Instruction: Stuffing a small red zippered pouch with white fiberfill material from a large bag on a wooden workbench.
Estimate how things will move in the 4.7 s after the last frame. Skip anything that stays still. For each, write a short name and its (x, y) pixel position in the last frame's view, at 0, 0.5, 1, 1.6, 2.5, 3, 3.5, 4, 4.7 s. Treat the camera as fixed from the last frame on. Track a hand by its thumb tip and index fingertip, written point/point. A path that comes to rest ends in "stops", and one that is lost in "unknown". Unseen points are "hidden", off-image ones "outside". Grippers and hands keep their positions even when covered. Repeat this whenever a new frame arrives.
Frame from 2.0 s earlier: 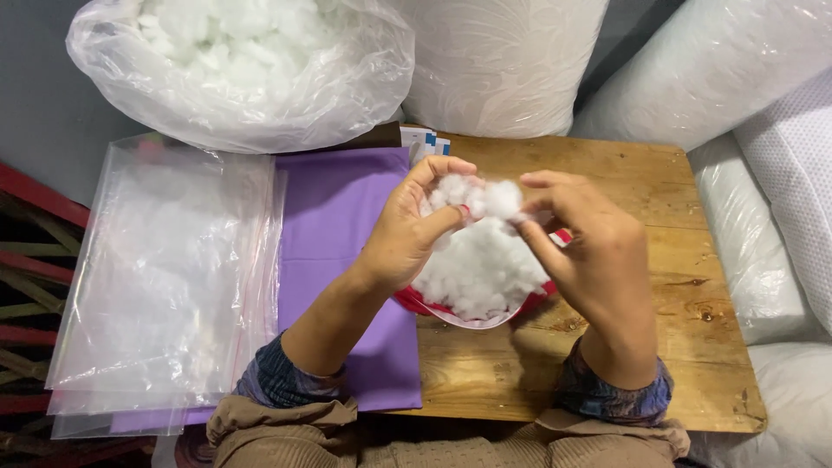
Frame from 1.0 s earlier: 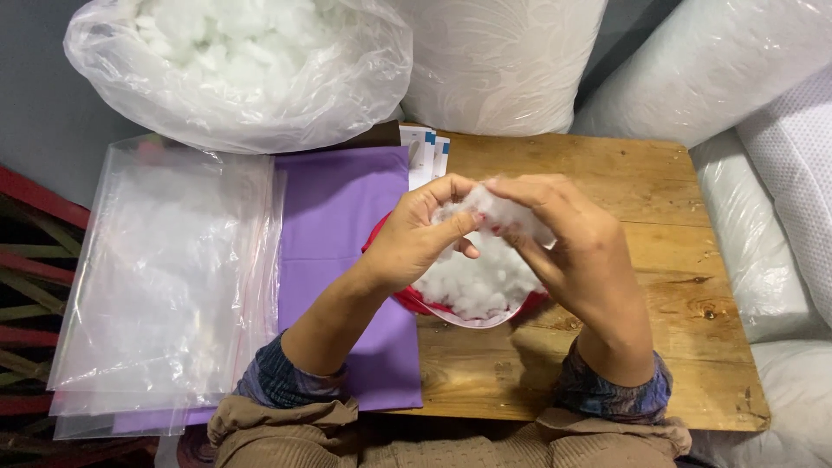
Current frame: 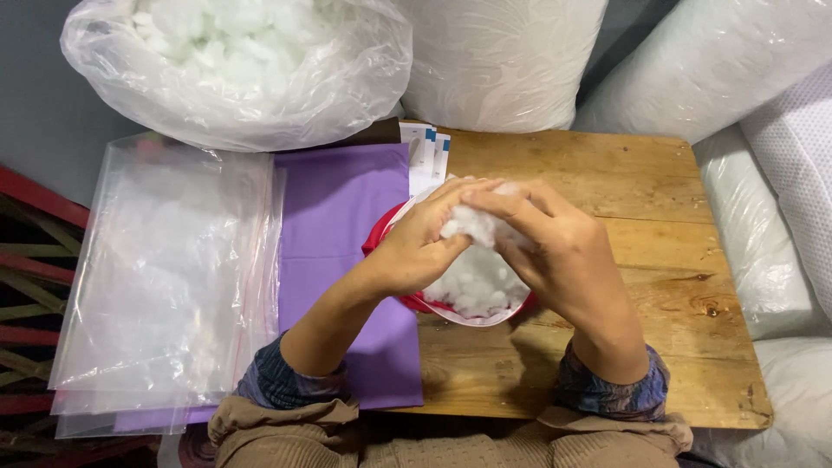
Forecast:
small white fiberfill tuft: (478, 221) (542, 208) hidden hidden hidden hidden hidden hidden hidden
red zippered pouch: (471, 273) (471, 273) (476, 256) stops
left hand: (462, 240)/(497, 183) (456, 208)/(462, 202) (457, 254)/(459, 214) (454, 245)/(443, 216) (470, 284)/(451, 240) (485, 231)/(476, 183) (458, 235)/(462, 212) (444, 320)/(458, 229) (446, 281)/(464, 215)
right hand: (496, 230)/(478, 199) (523, 218)/(521, 211) (470, 263)/(470, 231) (481, 244)/(477, 207) (469, 250)/(467, 232) (488, 246)/(488, 221) (467, 251)/(453, 222) (469, 320)/(458, 243) (489, 250)/(483, 248)

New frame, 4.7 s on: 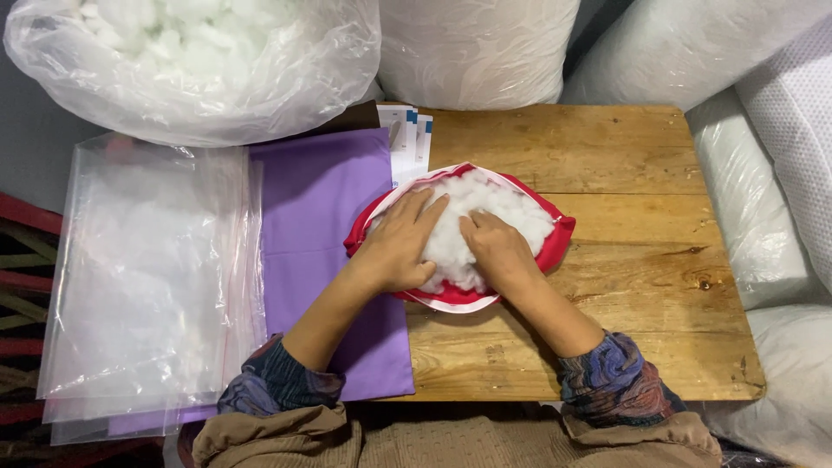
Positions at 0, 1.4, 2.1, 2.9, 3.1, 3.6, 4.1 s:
large white fiberfill clump: hidden hidden hidden outside outside (247, 90) (377, 169)
red zippered pouch: (460, 241) (451, 247) (396, 283) stops
left hand: (432, 269)/(447, 201) (461, 229)/(460, 195) (172, 33)/outside (142, 33)/outside (155, 67)/(133, 39) (209, 124)/(279, 94) (392, 188)/(388, 165)
right hand: (476, 234)/(470, 233) (473, 224)/(482, 198) (240, 56)/outside outside outside (282, 69)/(292, 66) (391, 234)/(388, 212)

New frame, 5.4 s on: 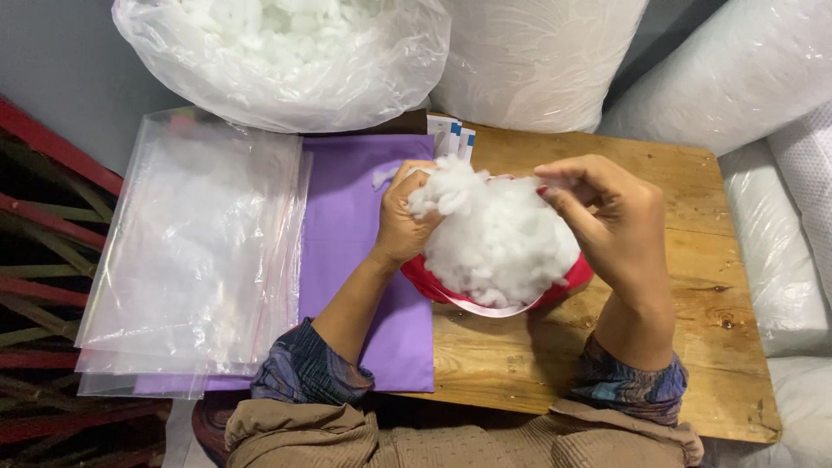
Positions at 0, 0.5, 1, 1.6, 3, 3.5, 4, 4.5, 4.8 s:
large white fiberfill clump: (447, 190) (458, 191) (462, 203) (449, 193) (455, 203) (446, 206) (443, 215) (445, 207) (438, 206)
left hand: (457, 200)/(441, 194) (467, 211)/(457, 183) (471, 217)/(461, 181) (451, 205)/(453, 177) (453, 215)/(454, 185) (458, 222)/(455, 177) (457, 230)/(463, 185) (449, 219)/(457, 179) (452, 218)/(455, 179)
right hand: (539, 192)/(535, 171) (499, 216)/(493, 207) (477, 241)/(476, 206) (609, 186)/(620, 186) (584, 181)/(593, 178) (513, 183)/(528, 176) (499, 192)/(503, 181) (491, 225)/(483, 178) (499, 208)/(503, 201)

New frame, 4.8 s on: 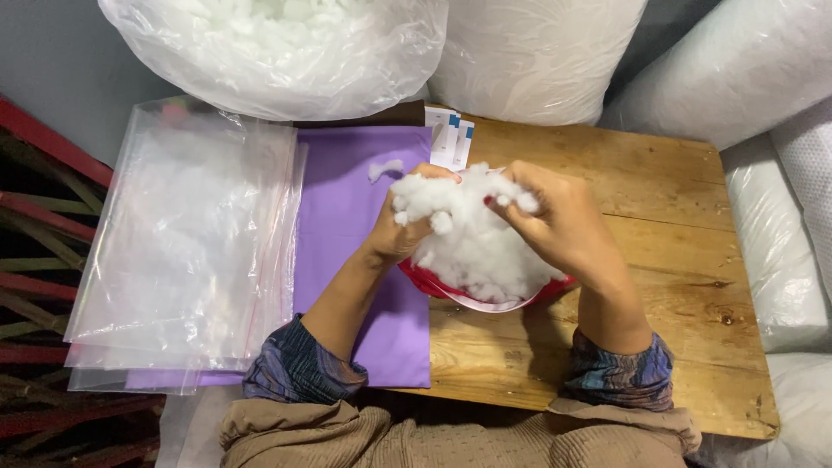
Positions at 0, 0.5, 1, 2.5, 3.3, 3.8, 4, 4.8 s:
large white fiberfill clump: (435, 200) (442, 201) (436, 212) (426, 194) (419, 186) (435, 193) (428, 189) (428, 181)
left hand: (450, 213)/(452, 173) (449, 213)/(452, 171) (454, 229)/(466, 200) (461, 202)/(462, 185) (449, 197)/(449, 175) (465, 216)/(455, 169) (460, 207)/(449, 169) (448, 201)/(448, 178)
right hand: (498, 202)/(502, 196) (484, 211)/(483, 191) (502, 175)/(524, 180) (525, 206)/(543, 197) (513, 207)/(515, 193) (485, 211)/(489, 199) (527, 192)/(542, 180) (493, 214)/(486, 190)

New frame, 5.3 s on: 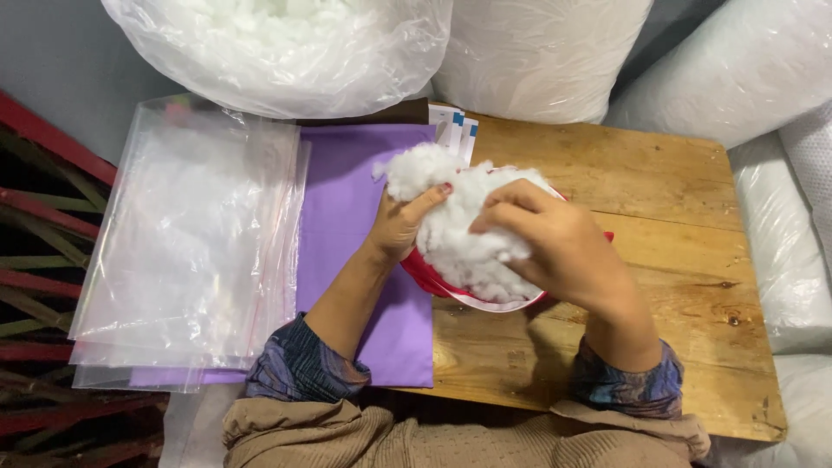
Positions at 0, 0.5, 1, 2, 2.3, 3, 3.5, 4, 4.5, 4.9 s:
large white fiberfill clump: (421, 172) (416, 170) (441, 183) (383, 158) (397, 165) (431, 192) (435, 199) (431, 198) (430, 204) (419, 194)
left hand: (451, 187)/(451, 169) (464, 184)/(450, 155) (456, 197)/(447, 166) (422, 169)/(432, 158) (434, 182)/(436, 161) (471, 205)/(472, 180) (470, 207)/(466, 185) (474, 215)/(469, 186) (470, 208)/(466, 201) (458, 193)/(456, 191)
right hand: (500, 252)/(481, 230) (484, 243)/(472, 227) (505, 215)/(497, 173) (514, 220)/(511, 185) (451, 254)/(462, 235) (513, 243)/(516, 182) (527, 202)/(521, 199) (504, 213)/(498, 196) (489, 208)/(494, 209) (559, 189)/(562, 192)

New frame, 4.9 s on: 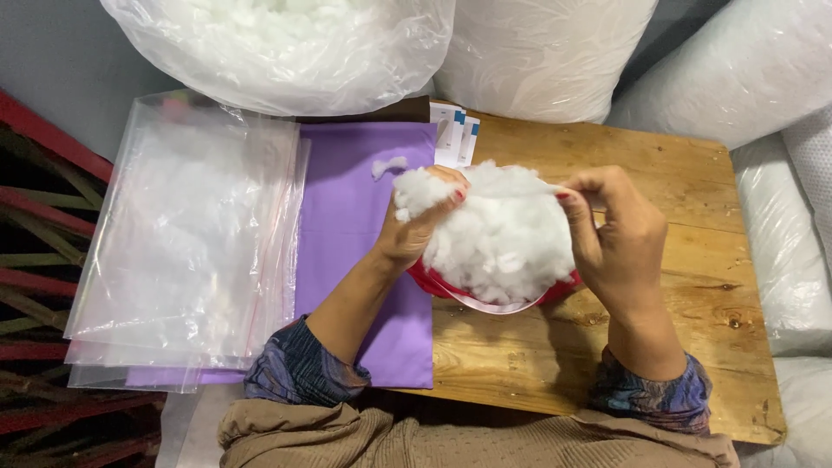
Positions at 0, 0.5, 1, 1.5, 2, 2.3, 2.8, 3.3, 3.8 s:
large white fiberfill clump: (421, 192) (424, 193) (413, 183) (412, 181) (432, 194) (414, 185) (423, 191) (408, 180) (406, 177)
left hand: (460, 191)/(459, 190) (462, 201)/(466, 191) (454, 186)/(457, 174) (455, 180)/(457, 170) (478, 215)/(471, 183) (460, 201)/(452, 179) (472, 211)/(465, 181) (456, 186)/(448, 163) (453, 184)/(445, 162)
right hand: (564, 189)/(566, 191) (526, 216)/(532, 215) (551, 194)/(567, 184) (509, 237)/(515, 203) (532, 196)/(532, 192) (575, 194)/(580, 198) (517, 211)/(513, 208) (551, 232)/(557, 210) (515, 219)/(505, 215)

